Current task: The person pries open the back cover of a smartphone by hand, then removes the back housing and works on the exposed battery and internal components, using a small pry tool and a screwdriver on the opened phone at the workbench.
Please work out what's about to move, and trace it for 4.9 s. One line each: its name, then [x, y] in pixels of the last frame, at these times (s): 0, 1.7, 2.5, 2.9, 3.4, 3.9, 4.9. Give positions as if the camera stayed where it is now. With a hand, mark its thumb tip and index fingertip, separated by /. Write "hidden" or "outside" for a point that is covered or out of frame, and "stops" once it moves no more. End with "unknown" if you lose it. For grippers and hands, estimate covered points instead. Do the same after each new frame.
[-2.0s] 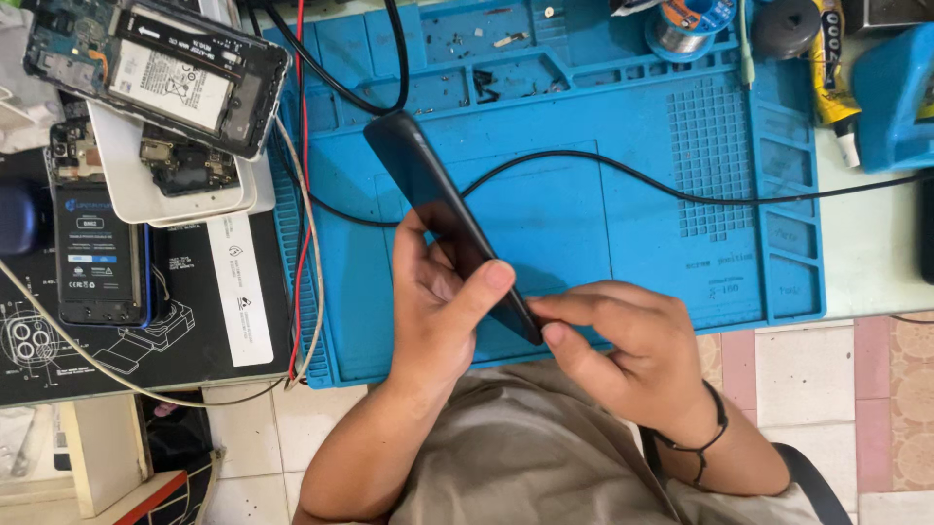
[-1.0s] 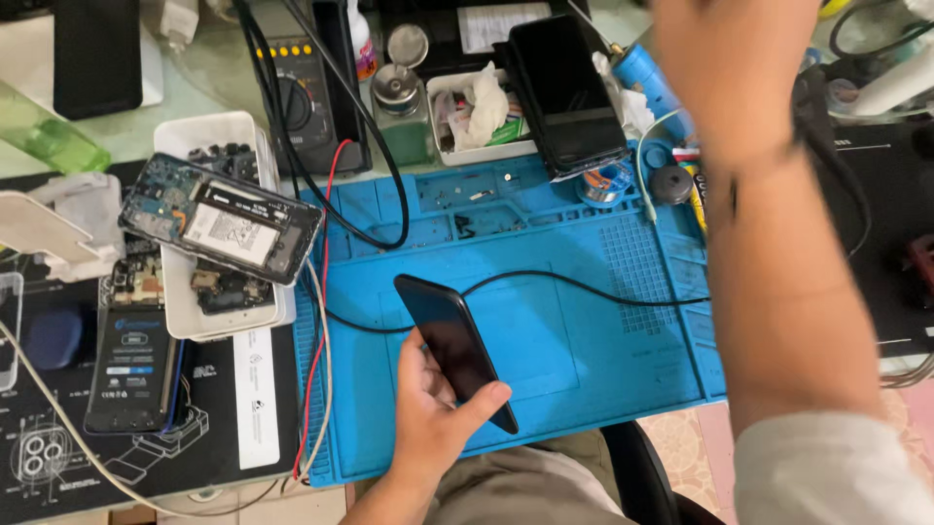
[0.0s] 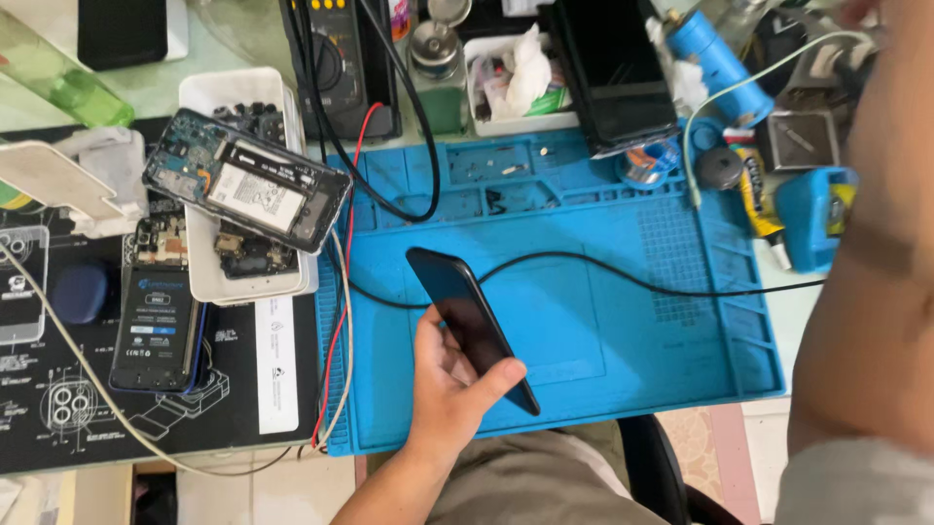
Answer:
black smartphone: [471, 330] [453, 329] [449, 323] [463, 320] [464, 315] [456, 323] [445, 328]
SIM card tray: hidden hidden hidden hidden [541, 375] [596, 306] [623, 217]
left hand: [516, 365]/[466, 302] [496, 355]/[449, 312] [490, 357]/[441, 321] [504, 349]/[456, 311] [497, 332]/[457, 297] [493, 350]/[450, 307] [487, 379]/[435, 307]

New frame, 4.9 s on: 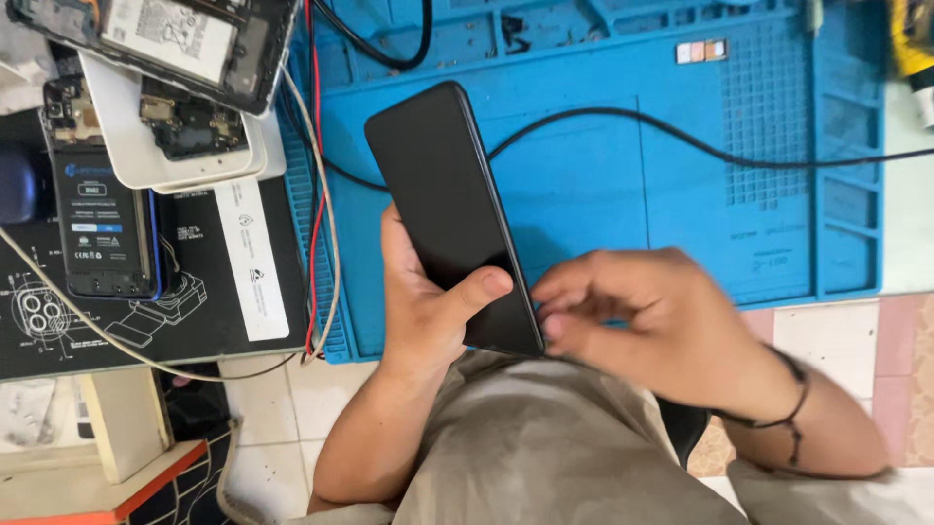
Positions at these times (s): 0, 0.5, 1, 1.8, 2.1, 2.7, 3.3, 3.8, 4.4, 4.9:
black smartphone: [454, 219] [463, 222] [478, 222] [525, 241] [540, 245] [569, 235] [572, 239] [563, 262] [538, 266] [566, 262]
left hand: [505, 277]/[441, 193] [524, 287]/[453, 205] [546, 295]/[463, 209] [565, 322]/[504, 226] [570, 327]/[512, 223] [565, 284]/[514, 166] [587, 288]/[537, 156] [559, 314]/[558, 193] [574, 322]/[490, 182] [609, 302]/[535, 192]
right hand: [566, 321]/[549, 295] [570, 343]/[561, 314] [572, 330]/[575, 310] [597, 301]/[618, 130] [603, 252]/[618, 131] [670, 223]/[674, 158] [654, 279]/[679, 235] [645, 326]/[647, 260] [623, 319]/[627, 268] [646, 299]/[641, 249]

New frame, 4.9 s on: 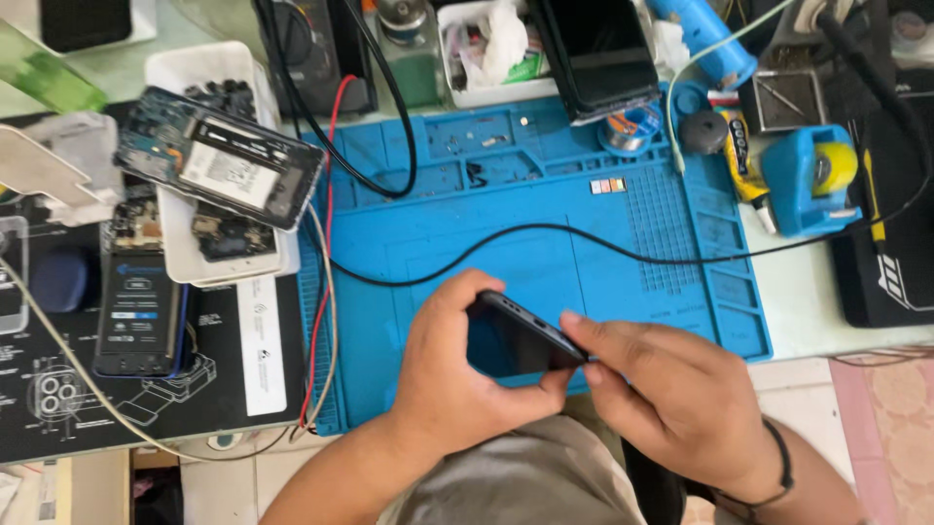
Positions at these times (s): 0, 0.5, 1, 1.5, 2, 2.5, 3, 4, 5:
black smartphone: [522, 338] [533, 345] [480, 323] [487, 333] [481, 334] [493, 334] [525, 348] [524, 364] [535, 359]
thin metal pry tool: hidden hidden hidden hidden hidden [626, 283] [584, 337] [610, 370] [621, 370]
left hand: [562, 373]/[495, 283] [566, 377]/[513, 294] [511, 350]/[484, 312] [514, 371]/[490, 322] [506, 364]/[497, 323] [524, 361]/[512, 325] [563, 375]/[561, 335] [556, 390]/[564, 351] [569, 393]/[579, 345]
right hand: [589, 368]/[577, 326] [606, 388]/[584, 351] [646, 185]/[640, 168] unknown

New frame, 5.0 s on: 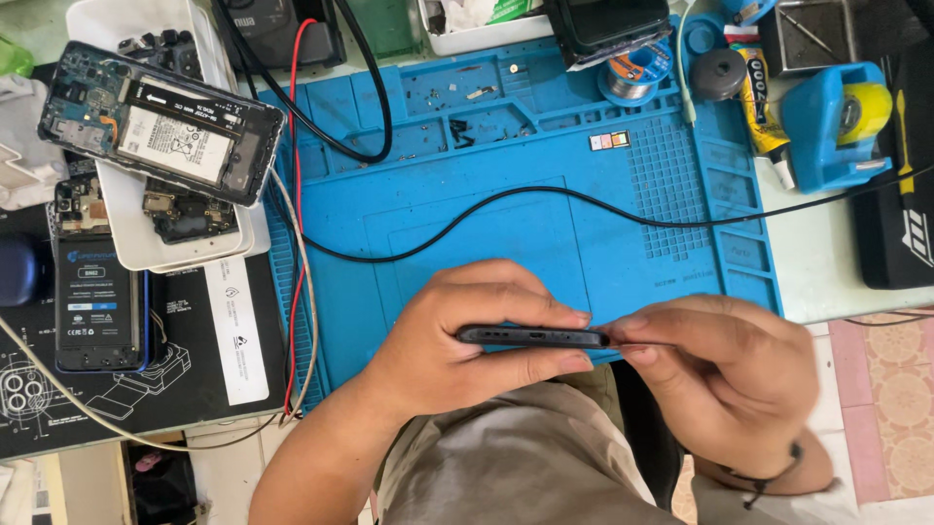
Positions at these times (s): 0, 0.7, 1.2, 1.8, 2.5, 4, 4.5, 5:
black smartphone: [533, 337] [545, 351] [564, 359] [580, 339] [586, 323] [480, 325] stops
thin metal pry tool: [625, 344] [612, 362] [642, 374] [638, 344] [607, 340] [636, 310] [619, 324] [610, 330]
left hand: [569, 371]/[580, 320] [581, 381]/[591, 331] [600, 391]/[606, 334] [628, 375]/[611, 331] [620, 359]/[629, 307] [556, 344]/[543, 322] [556, 346]/[539, 331] [551, 329]/[547, 328]
right hand: [628, 337]/[643, 319] [632, 358]/[627, 354] [670, 375]/[660, 346] [666, 350]/[652, 308] [629, 324]/[624, 315] [626, 313]/[626, 299] [615, 325]/[622, 313] [612, 329]/[620, 315]

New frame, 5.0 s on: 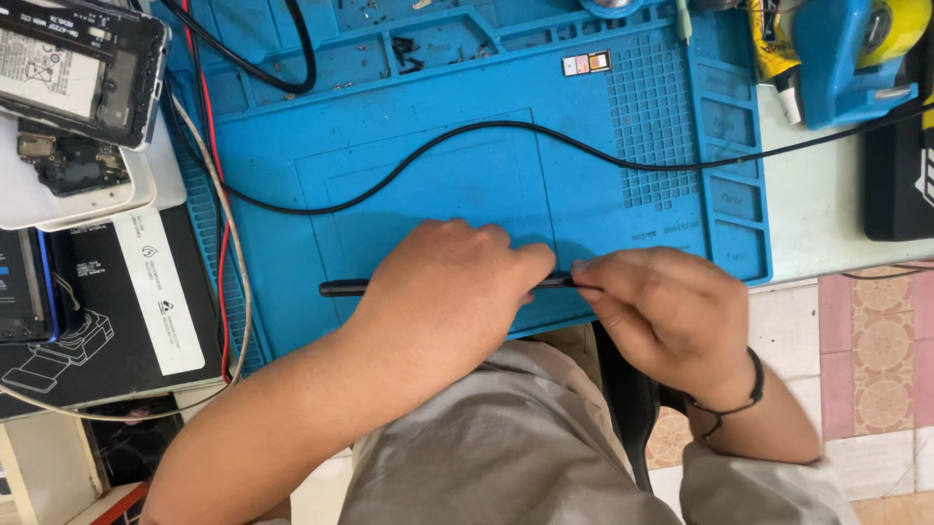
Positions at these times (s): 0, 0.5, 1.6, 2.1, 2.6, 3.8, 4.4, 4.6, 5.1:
black smartphone: [447, 284] [446, 284] [460, 284] [470, 272] [478, 280] [466, 232] [474, 236] stops
thin metal pry tool: [582, 286] [539, 306] hidden hidden hidden hidden hidden hidden hidden
left hand: [519, 285]/[515, 285] [530, 285]/[531, 281] [432, 310]/[436, 271] [434, 305]/[427, 277] [432, 313]/[427, 280] [510, 371]/[449, 206] [417, 250]/[386, 171] [428, 251]/[389, 159] [414, 243]/[392, 196]
right hand: [586, 285]/[593, 270] [569, 291]/[556, 270] outside unknown

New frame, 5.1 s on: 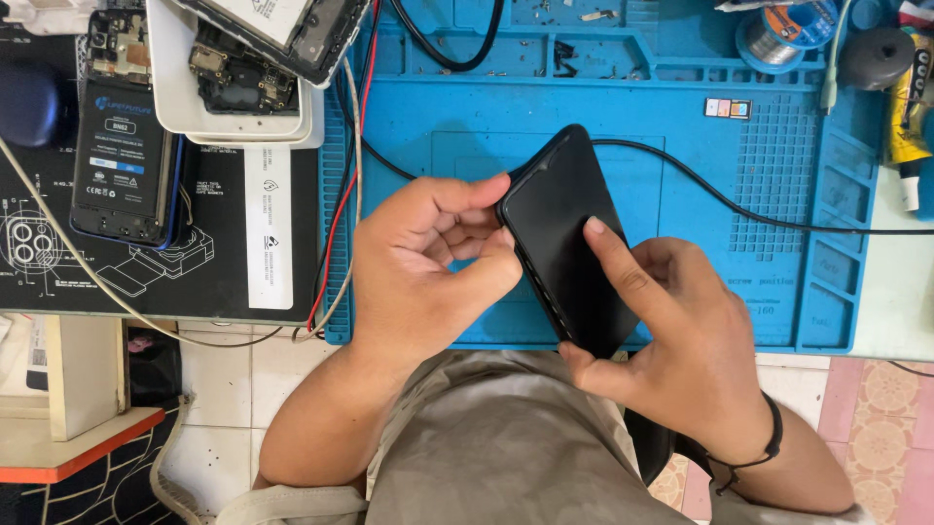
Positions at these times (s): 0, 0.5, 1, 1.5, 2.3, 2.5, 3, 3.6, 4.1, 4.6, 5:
black smartphone: [574, 244] [570, 245] [570, 249] [547, 253] [551, 270] [546, 268] [533, 233] [509, 243] [514, 241] [534, 238] [543, 235]
left hand: [514, 238]/[507, 188] [502, 249]/[498, 191] [483, 258]/[484, 232] [559, 327]/[528, 215] [539, 300]/[533, 218] [540, 302]/[535, 220] [485, 228]/[527, 191] [440, 218]/[485, 190] [548, 336]/[487, 165] [528, 337]/[482, 167] [521, 328]/[492, 155]
right hand: [574, 350]/[595, 226] [576, 351]/[588, 228] [582, 346]/[622, 215] [565, 379]/[583, 227] [574, 379]/[578, 239] [562, 381]/[579, 242] [517, 366]/[600, 225] [579, 292]/[580, 242] [554, 303]/[562, 253] [614, 234]/[623, 174] [613, 237]/[619, 172]

